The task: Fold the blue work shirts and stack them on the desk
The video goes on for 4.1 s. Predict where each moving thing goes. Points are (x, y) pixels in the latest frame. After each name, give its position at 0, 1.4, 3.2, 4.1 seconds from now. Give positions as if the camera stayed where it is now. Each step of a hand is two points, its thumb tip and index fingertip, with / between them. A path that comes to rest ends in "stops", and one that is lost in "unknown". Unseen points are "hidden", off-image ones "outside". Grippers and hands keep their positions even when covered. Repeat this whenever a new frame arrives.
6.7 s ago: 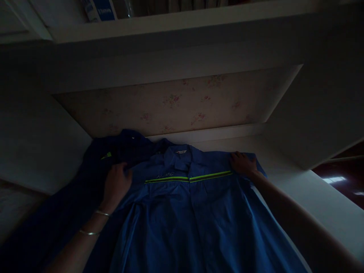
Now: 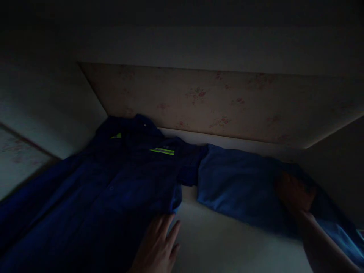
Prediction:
light blue work shirt: (267, 191) (294, 210) stops
navy work shirt with chest logos: (111, 201) (168, 241) (179, 256) (174, 223)
left hand: (173, 241)/(181, 222) outside outside (109, 170)/(111, 168)
right hand: (274, 176)/(275, 171) (240, 169)/(252, 154) outside (200, 157)/(199, 146)

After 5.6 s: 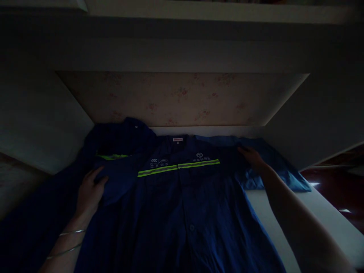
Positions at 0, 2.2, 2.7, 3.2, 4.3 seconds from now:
navy work shirt with chest logos: (185, 209) (196, 243) (201, 240) (208, 237) (204, 220)
right hand: (238, 149)/(238, 149) outside unknown

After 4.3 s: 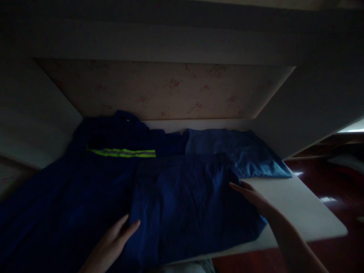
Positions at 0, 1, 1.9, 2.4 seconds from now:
navy work shirt with chest logos: (193, 206) (233, 151) (240, 152) (240, 152)
left hand: (136, 219)/(135, 216) (202, 138)/(196, 132) (146, 224)/(150, 218) (138, 242)/(141, 232)
right hand: (229, 182)/(227, 184) (275, 128)/(275, 127) (204, 162)/(202, 157) (156, 181)/(155, 176)

